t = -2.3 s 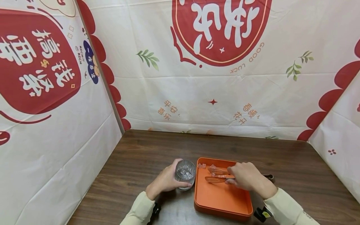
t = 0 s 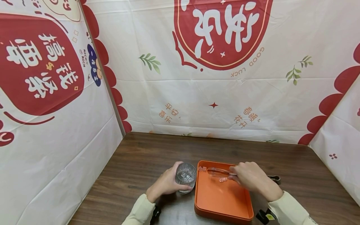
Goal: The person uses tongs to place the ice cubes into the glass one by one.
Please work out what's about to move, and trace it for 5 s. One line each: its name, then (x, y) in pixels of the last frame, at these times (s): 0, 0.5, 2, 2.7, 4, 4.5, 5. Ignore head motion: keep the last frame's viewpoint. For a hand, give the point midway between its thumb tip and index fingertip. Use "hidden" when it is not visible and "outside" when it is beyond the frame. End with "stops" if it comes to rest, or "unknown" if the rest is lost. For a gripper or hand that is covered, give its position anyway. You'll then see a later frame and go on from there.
metal tongs: (230, 173) (230, 170) (219, 164) (212, 164) (211, 166) (219, 166) (227, 167)
clear ice cube: (213, 171) (212, 167) (198, 160) (192, 161) (186, 178) hidden hidden
right hand: (237, 178) (238, 175) (226, 168) (220, 169) (217, 171) (225, 170) (233, 171)

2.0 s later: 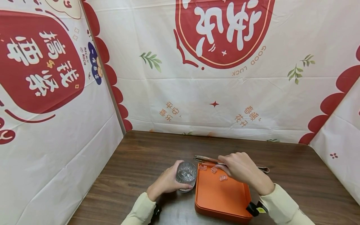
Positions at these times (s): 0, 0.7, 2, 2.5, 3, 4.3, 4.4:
metal tongs: (219, 162) (213, 162) (211, 165) (220, 165) (228, 166) (236, 178) (236, 178)
clear ice cube: (199, 159) (193, 159) (186, 176) hidden hidden hidden hidden
right hand: (226, 167) (220, 168) (218, 170) (225, 169) (234, 170) (242, 183) (242, 184)

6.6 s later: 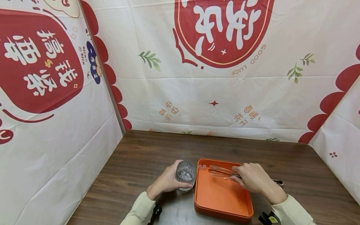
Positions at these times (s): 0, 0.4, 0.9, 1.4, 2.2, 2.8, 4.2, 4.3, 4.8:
metal tongs: (232, 173) (232, 171) (232, 168) (231, 166) (224, 164) (216, 164) (210, 165) (210, 165) (215, 165)
clear ice cube: (214, 170) (214, 168) (214, 164) (212, 162) (206, 159) (197, 161) (191, 161) (191, 161) (186, 175)
right hand: (240, 178) (239, 177) (238, 173) (238, 171) (232, 170) (224, 170) (219, 170) (219, 170) (222, 170)

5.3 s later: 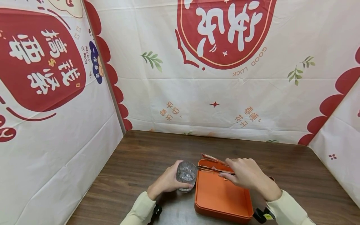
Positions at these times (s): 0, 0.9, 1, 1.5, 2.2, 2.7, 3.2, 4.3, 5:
metal tongs: (224, 167) (237, 171) (238, 172) (240, 173) (242, 178) (242, 180) (241, 181) (237, 179) (235, 174)
clear ice cube: (226, 178) (226, 178) (226, 178) (226, 178) (226, 178) (226, 178) (226, 178) (221, 175) (217, 169)
right hand: (229, 171) (242, 176) (242, 177) (246, 179) (249, 184) (248, 186) (248, 186) (245, 183) (241, 179)

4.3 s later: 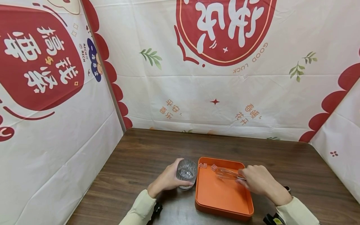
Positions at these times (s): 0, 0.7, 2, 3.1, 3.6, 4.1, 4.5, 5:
metal tongs: (238, 176) (235, 171) (226, 164) (218, 163) (215, 163) stops
clear ice cube: (222, 173) (217, 166) (208, 160) (199, 159) (196, 158) stops
right hand: (246, 181) (241, 176) (235, 171) (225, 169) (224, 169) (223, 169) stops

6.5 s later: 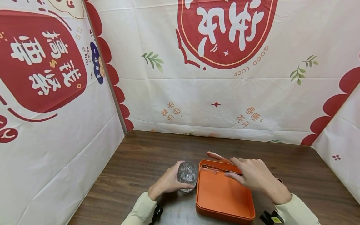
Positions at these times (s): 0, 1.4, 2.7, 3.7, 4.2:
metal tongs: (229, 167) (235, 175) (231, 175) stops
right hand: (233, 170) (238, 178) (235, 179) stops

